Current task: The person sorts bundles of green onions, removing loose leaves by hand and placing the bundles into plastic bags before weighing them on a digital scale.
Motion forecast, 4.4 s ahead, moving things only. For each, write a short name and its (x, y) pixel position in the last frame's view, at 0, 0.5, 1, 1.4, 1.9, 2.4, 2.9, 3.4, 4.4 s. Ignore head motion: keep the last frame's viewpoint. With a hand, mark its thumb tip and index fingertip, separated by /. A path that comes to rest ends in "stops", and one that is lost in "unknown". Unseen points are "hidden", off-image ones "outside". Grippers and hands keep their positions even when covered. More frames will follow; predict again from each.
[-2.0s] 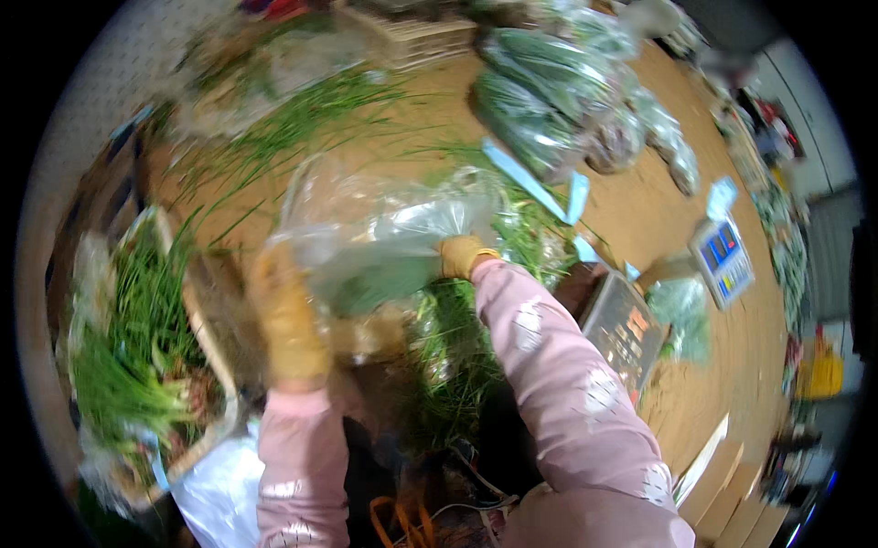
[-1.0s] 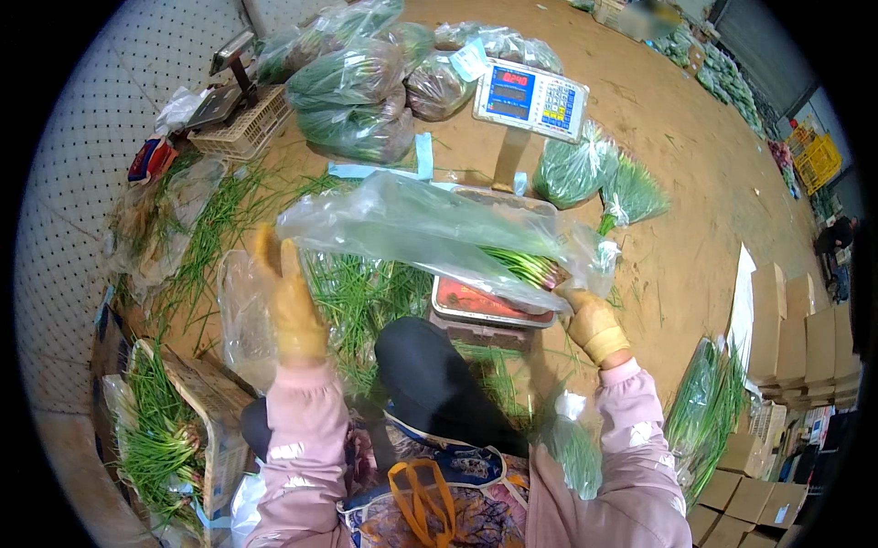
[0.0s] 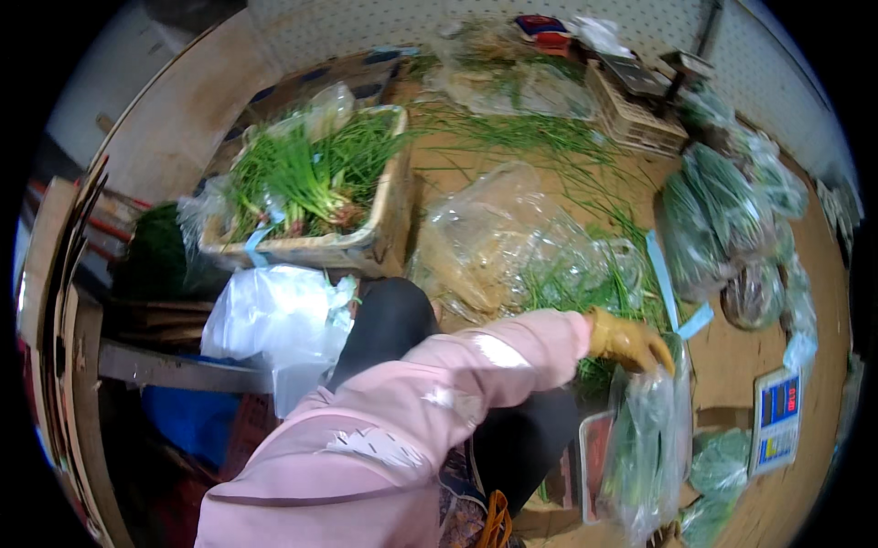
small bunch of green onions: (281, 205) (281, 205) (281, 205) (281, 205) (277, 185) (256, 180) (402, 244) (435, 290) (467, 279)
large bunch of green onions: (313, 185) (306, 180) (318, 165) (321, 136) (335, 160) stops
left hand: (650, 358)/(661, 351) (350, 200)/(326, 205) (355, 180)/(350, 180) (330, 161)/(325, 164) (293, 197)/(298, 191) (274, 224)/(289, 209) (407, 305)/(427, 298) (415, 328)/(447, 326) (445, 343)/(458, 329)
right hand: (677, 523)/(677, 521) (712, 459)/(722, 448) (617, 399)/(630, 380) (567, 372)/(572, 347) (573, 391)/(580, 370) (469, 312)/(470, 293) (423, 296)/(443, 258) (429, 364)/(429, 374) (491, 361)/(499, 355)

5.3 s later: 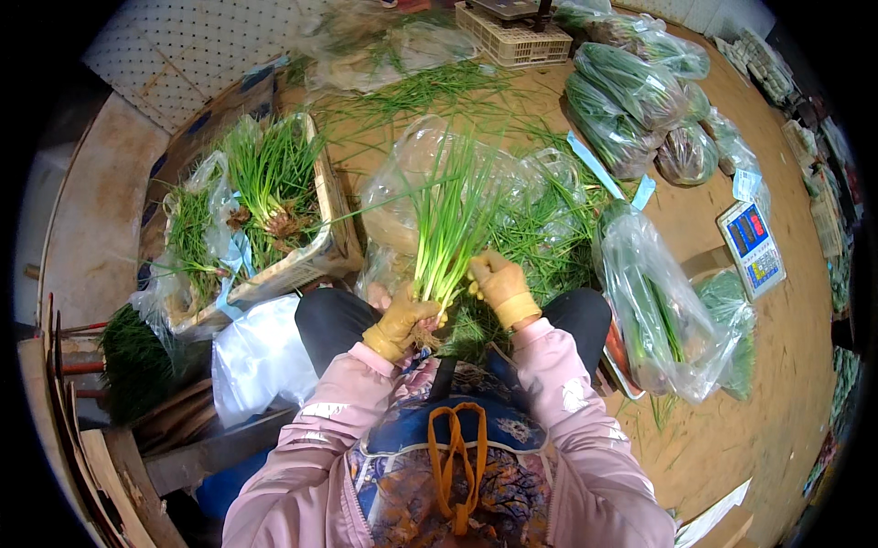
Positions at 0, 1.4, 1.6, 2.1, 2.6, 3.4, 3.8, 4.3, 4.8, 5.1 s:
small bunch of green onions: (443, 240) (431, 240) (432, 240) (444, 239) (449, 238) (459, 250) (452, 247) (469, 236) (449, 245) (454, 242)
left hand: (440, 305)/(442, 293) (426, 288)/(439, 274) (428, 287)/(443, 276) (434, 291)/(448, 292) (444, 295)/(445, 298) (447, 295)/(450, 304) (437, 281)/(445, 287) (452, 283)/(455, 284) (442, 297)/(443, 288) (448, 303)/(445, 295)
right hand: (475, 259)/(479, 266) (455, 259)/(459, 265) (462, 259)/(463, 267) (466, 250)/(476, 257) (461, 245)/(474, 250) (467, 218)/(474, 232) (505, 270)/(492, 284) (459, 272)/(466, 253) (493, 242)/(493, 243) (470, 257)/(483, 272)

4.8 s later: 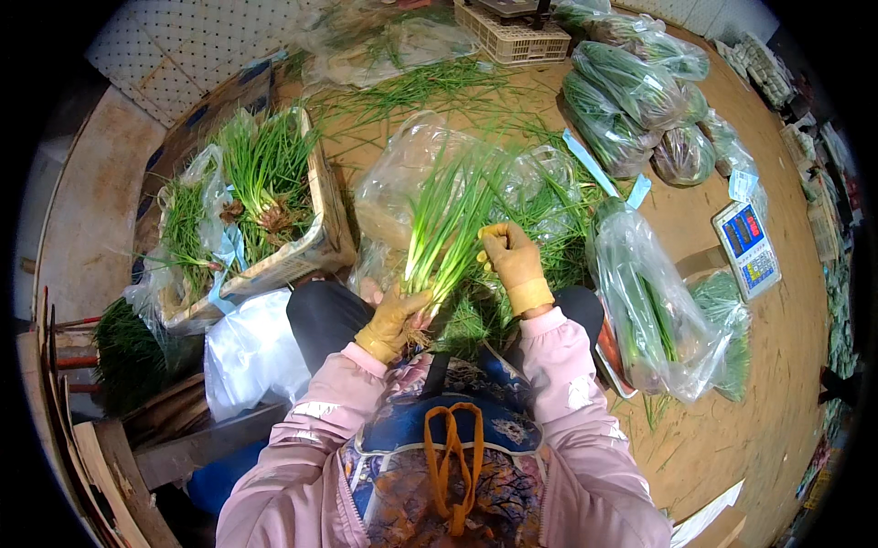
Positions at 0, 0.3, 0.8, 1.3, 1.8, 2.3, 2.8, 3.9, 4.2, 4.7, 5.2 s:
small bunch of green onions: (439, 240) (445, 237) (443, 239) (450, 229) (423, 240) (475, 241) (448, 244) (432, 243) (429, 243) (423, 246) (430, 209)
left hand: (432, 293)/(433, 283) (438, 299)/(435, 290) (445, 300)/(438, 288) (460, 281)/(457, 257) (421, 276)/(423, 263) (453, 314)/(451, 301) (454, 299)/(461, 290) (442, 295)/(449, 284) (448, 295)/(450, 286) (446, 293)/(448, 281) (455, 270)/(454, 255)
right hand: (484, 237)/(483, 238) (461, 253)/(474, 267) (458, 262)/(463, 270) (501, 255)/(496, 259) (510, 251)/(503, 268) (455, 272)/(445, 267) (467, 277)/(475, 278) (449, 287)/(452, 294) (459, 255)/(467, 272) (439, 292)/(439, 285) (487, 272)/(486, 264)

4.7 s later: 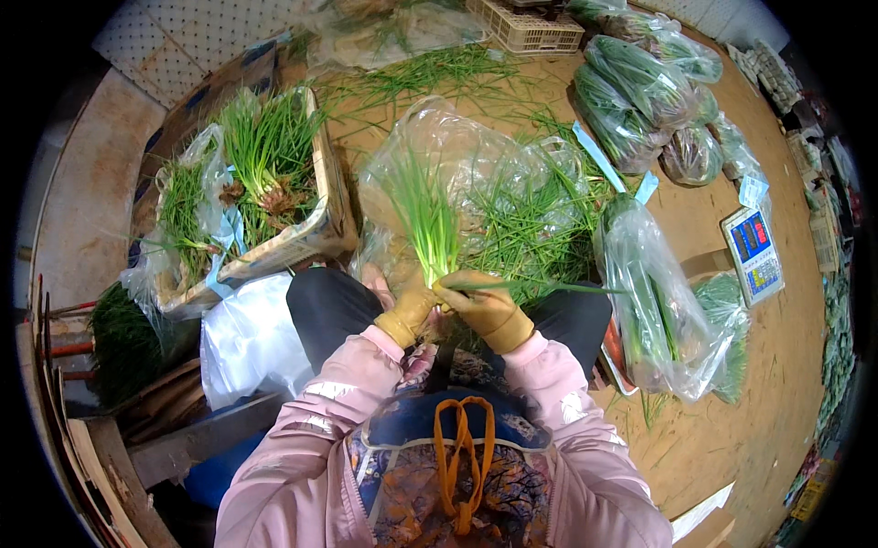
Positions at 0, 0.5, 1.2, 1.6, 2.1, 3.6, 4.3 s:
small bunch of green onions: (432, 233) (441, 196) (449, 209) (449, 211) (446, 221) (452, 228) (437, 267)
left hand: (455, 282)/(456, 270) (464, 259)/(462, 244) (467, 276)/(464, 255) (463, 289)/(456, 266) (441, 268)/(447, 273) (424, 271)/(424, 279) (397, 287)/(405, 294)
right hand: (449, 282)/(449, 275) (504, 264)/(503, 256) (467, 255)/(476, 255) (497, 199)/(501, 198) (476, 190)/(479, 204) (543, 150)/(527, 161) (587, 184)/(571, 195)

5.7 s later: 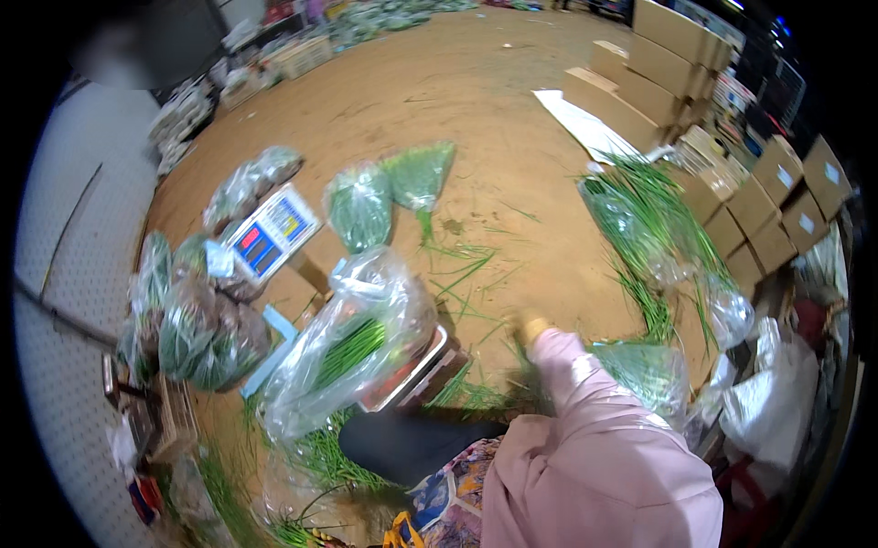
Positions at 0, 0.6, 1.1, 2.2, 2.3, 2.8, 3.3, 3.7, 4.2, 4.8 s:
small bunch of green onions: (288, 530) (286, 519) outside (307, 539) outside outside outside outside (278, 501) (306, 527)
left hand: (322, 528)/(329, 521) (318, 512)/(326, 505) (325, 527)/(331, 520) (332, 540)/(338, 532) outside/(337, 546) outside outside/(348, 546) outside (319, 513)/(324, 496) (368, 546)/(343, 534)
right hand: (501, 328)/(497, 320) (569, 364)/(570, 358) (435, 273)/(430, 251) (530, 335)/(534, 336) (502, 350)/(505, 348) (522, 355)/(531, 355) (527, 353)/(530, 353) (483, 369)/(482, 367) (337, 469)/(334, 470) (265, 481)/(258, 469)

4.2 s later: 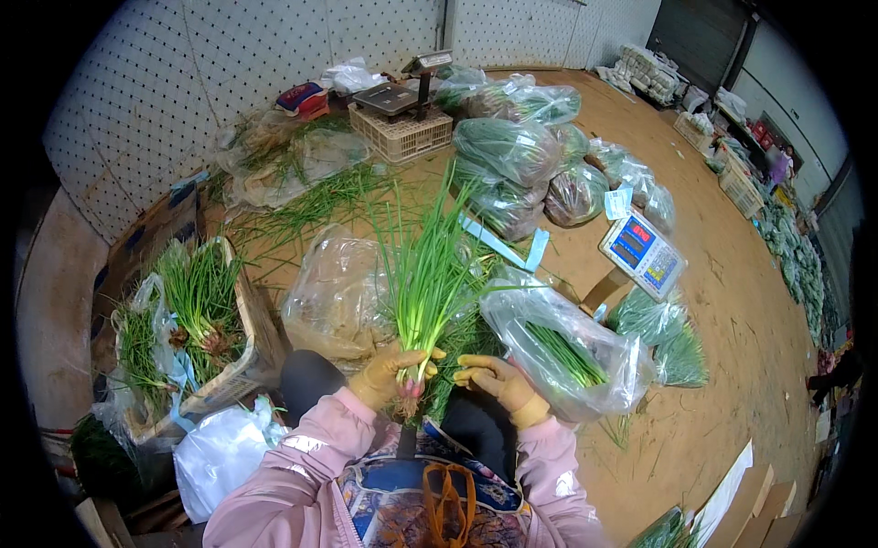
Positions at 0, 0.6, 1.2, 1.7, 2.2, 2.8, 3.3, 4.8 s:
clear plastic bag of green onions: (562, 345) (562, 345) (562, 345) (562, 345) (562, 345) (562, 345) (576, 347) (536, 334)
small bunch of green onions: (423, 301) (392, 331) (343, 328) (350, 362) (326, 350) (342, 259) (458, 314) hidden
left hand: (423, 353)/(436, 352) (382, 402)/(394, 375) (340, 376)/(349, 372) (323, 428)/(328, 429) (319, 404)/(333, 398) (407, 377)/(403, 352) (498, 285)/(492, 282) (274, 354)/(259, 342)
right hand: (479, 371)/(467, 362) (441, 284)/(445, 272) (383, 346)/(372, 340) (430, 226)/(414, 229) (575, 204)/(574, 208) (381, 333)/(385, 317) (531, 336)/(525, 310) (391, 431)/(382, 418)

